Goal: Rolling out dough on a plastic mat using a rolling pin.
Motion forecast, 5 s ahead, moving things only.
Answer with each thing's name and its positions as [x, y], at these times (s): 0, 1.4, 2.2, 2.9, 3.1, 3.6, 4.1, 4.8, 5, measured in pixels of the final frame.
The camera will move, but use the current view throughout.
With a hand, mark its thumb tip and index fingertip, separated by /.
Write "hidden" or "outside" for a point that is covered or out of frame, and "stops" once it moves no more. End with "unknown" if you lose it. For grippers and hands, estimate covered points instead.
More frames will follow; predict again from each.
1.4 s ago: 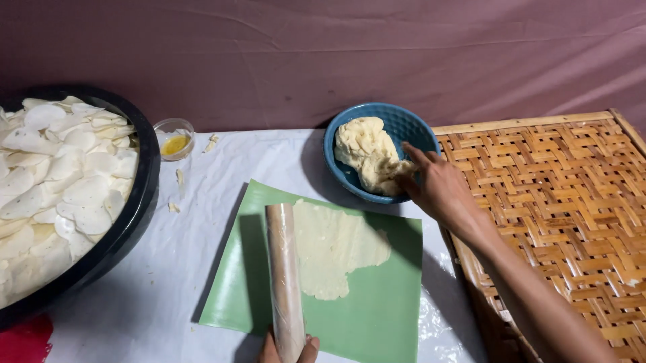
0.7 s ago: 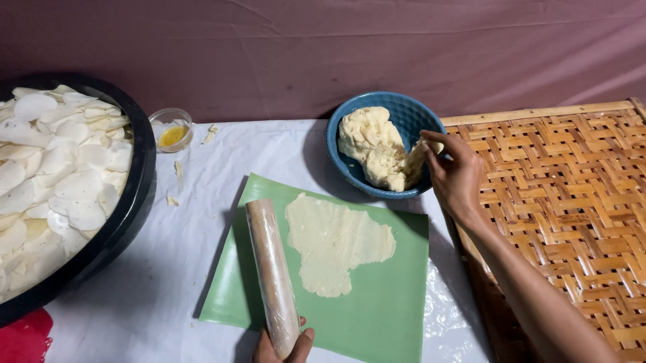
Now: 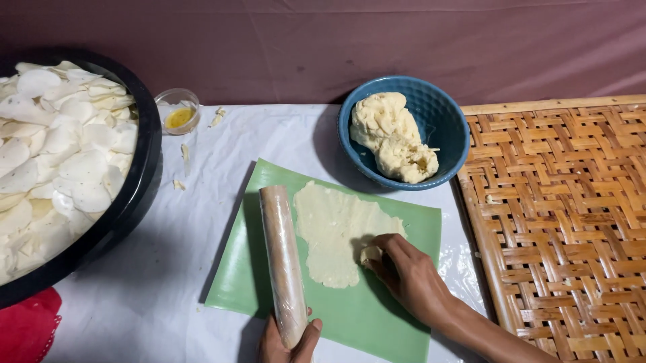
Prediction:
plastic-wrapped wooden rolling pin: [284, 266] [337, 262] [333, 264] [348, 264] [348, 267] [337, 283] [336, 260] [350, 258] [350, 255]
small dough piece: [370, 255] [366, 276] [374, 278] [370, 278] [366, 281] [376, 287] stops
left hand: [314, 331]/[295, 304] [347, 280]/[333, 250] [340, 280]/[334, 245] [342, 286]/[345, 247] [339, 292]/[349, 254] [356, 315]/[353, 269] [351, 259]/[333, 222] [348, 265]/[338, 234] [344, 246]/[335, 218]
right hand: [374, 266]/[373, 247] [396, 302]/[380, 276] [390, 237]/[401, 203] [398, 294]/[383, 268] [400, 302]/[384, 269] [387, 241]/[394, 200] [386, 227]/[397, 197] [390, 292]/[387, 281] [395, 303]/[376, 277]

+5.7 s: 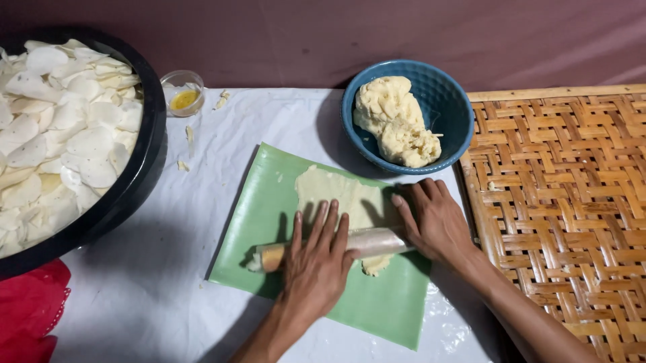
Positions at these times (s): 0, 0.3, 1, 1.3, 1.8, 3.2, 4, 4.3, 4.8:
plastic-wrapped wooden rolling pin: [345, 247] [343, 241] [343, 234] [345, 258] [347, 268] [349, 285] [352, 288] [356, 320] [349, 259]
left hand: [358, 250]/[345, 215] [354, 231]/[339, 197] [354, 220]/[332, 185] [362, 275]/[338, 233] [341, 258]/[323, 220] [353, 302]/[336, 262] [334, 269]/[315, 234] [353, 342]/[329, 302] [359, 271]/[332, 230]
right hand: [394, 200]/[407, 197] [393, 193]/[405, 192] [399, 200]/[411, 193] [405, 246]/[417, 204] [402, 228]/[418, 188] [398, 237]/[415, 194] [398, 259]/[408, 212] [407, 329]/[422, 274] [408, 191]/[417, 172]

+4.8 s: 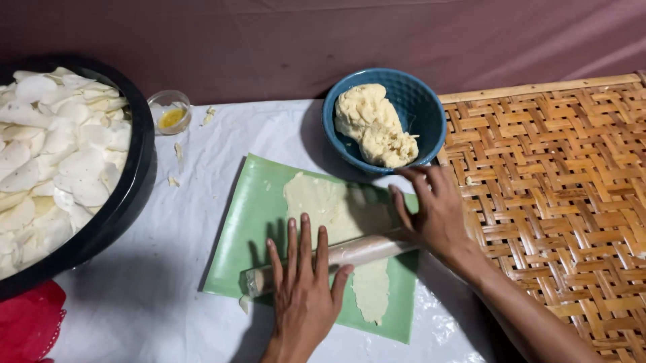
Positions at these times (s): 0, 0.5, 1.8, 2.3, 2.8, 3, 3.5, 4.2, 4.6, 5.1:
plastic-wrapped wooden rolling pin: [340, 256] [339, 240] [336, 224] [339, 225] [354, 225] [366, 228] [371, 228] [360, 239] [359, 242] [356, 221]
small dough piece: hidden hidden [395, 150] [386, 237] [384, 238] stops
left hand: [350, 267]/[322, 229] [347, 249]/[319, 214] [344, 223]/[317, 193] [352, 241]/[325, 212] [355, 242]/[339, 220] [365, 242]/[354, 224] [354, 249]/[369, 213] [375, 248]/[357, 215] [373, 255]/[359, 217] [351, 236]/[340, 217]
right hand: [393, 187]/[399, 168] [361, 129]/[363, 110] [394, 154]/[386, 138] [408, 266]/[390, 235] [405, 256]/[394, 234] [404, 271]/[395, 235] [407, 261]/[397, 244] [411, 212]/[425, 176] [413, 221]/[424, 187] [404, 275]/[423, 288]

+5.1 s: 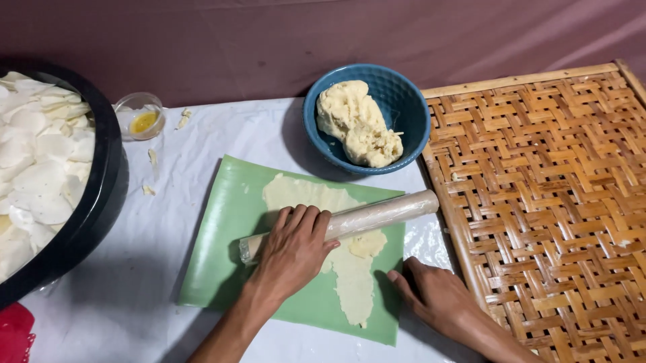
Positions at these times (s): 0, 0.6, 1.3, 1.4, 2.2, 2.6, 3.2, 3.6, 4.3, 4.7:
plastic-wrapped wooden rolling pin: [341, 225] [324, 230] [325, 230] [325, 240] [323, 284] [321, 254] [328, 233] [324, 273] [331, 281] [275, 244]
green plastic mat: [297, 250] [275, 241] [275, 241] [275, 241] [275, 241] [275, 241] [275, 241] [275, 241] [282, 237] [287, 242]
flattened dough sheet: [321, 227] [306, 223] [306, 223] [306, 223] [306, 223] [306, 223] [306, 223] [306, 223] [312, 222] [313, 222]
left hand: [337, 240]/[325, 221] [326, 215]/[305, 197] [330, 211]/[309, 178] [332, 233]/[310, 195] [327, 278]/[301, 240] [323, 222]/[291, 188] [314, 182]/[286, 156] [320, 284]/[292, 248] [300, 314]/[283, 281] [247, 285]/[227, 258]
right hand: [392, 278]/[412, 289] [388, 200]/[399, 186] [382, 199]/[403, 164] [385, 221]/[403, 181] [380, 249]/[395, 202] [370, 203]/[396, 166] [389, 185]/[412, 173] [380, 270]/[401, 223] [371, 336]/[363, 325] [407, 322]/[392, 299]

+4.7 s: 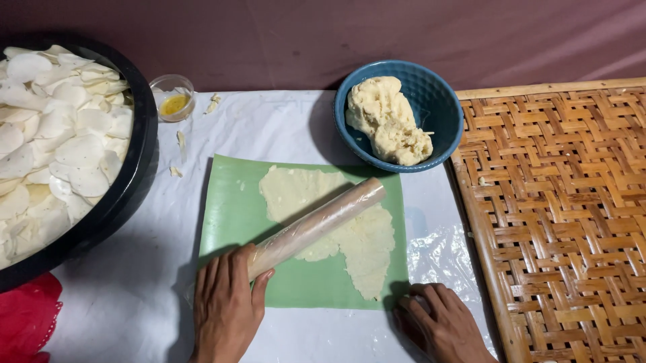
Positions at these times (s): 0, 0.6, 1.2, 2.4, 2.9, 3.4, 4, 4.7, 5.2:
plastic-wrapped wooden rolling pin: [298, 237] [266, 242] [245, 234] [259, 221] [256, 222] [253, 224] [249, 220] [285, 217] [299, 212]
green plastic mat: [304, 235] [282, 230] [250, 223] [279, 230] stops
flattened dough sheet: [331, 218] [314, 213] [283, 200] [292, 201] stops
small dough piece: hidden hidden hidden [409, 139] [342, 182] [293, 213] [270, 238] [255, 254] [271, 251]
left hand: [268, 275]/[250, 246] [240, 286]/[223, 264] [221, 284]/[199, 268] [235, 263]/[216, 242] unknown
right hand: [418, 324]/[405, 300] [380, 284]/[386, 255] [359, 240]/[355, 211] [407, 151]/[410, 138] [381, 168]/[381, 158] [336, 211]/[335, 197] [322, 229]/[311, 216] [314, 262]/[319, 231] [335, 243]/[332, 242]

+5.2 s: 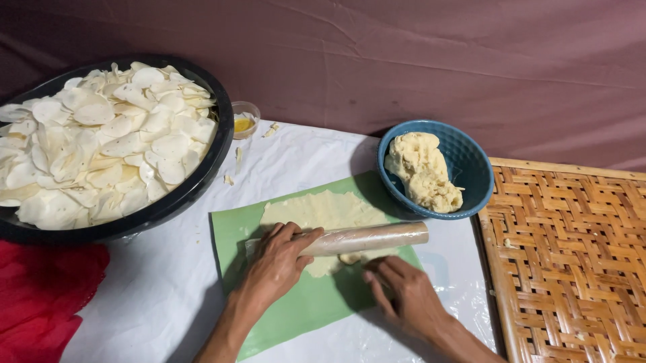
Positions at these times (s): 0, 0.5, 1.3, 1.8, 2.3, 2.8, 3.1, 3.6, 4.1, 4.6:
plastic-wrapped wooden rolling pin: [338, 242] [339, 248] [341, 268] [344, 271] [345, 268] [345, 262] [343, 247] [343, 265] [342, 249] [342, 249]
left hand: [306, 260]/[320, 229] [330, 224]/[309, 205] [331, 274]/[316, 238] [338, 276]/[320, 239] [345, 275]/[320, 238] [345, 256]/[318, 222] [340, 228]/[316, 197] [339, 266]/[317, 229] [342, 227]/[317, 204] [343, 226]/[318, 205]
right hand: [370, 277]/[365, 276] [369, 229]/[370, 198] [359, 252]/[371, 211] [362, 258]/[374, 216] [365, 251]/[374, 211] [366, 241]/[371, 206] [363, 218]/[365, 194] [431, 216]/[433, 205] [417, 172]/[424, 167] [416, 181]/[418, 162]

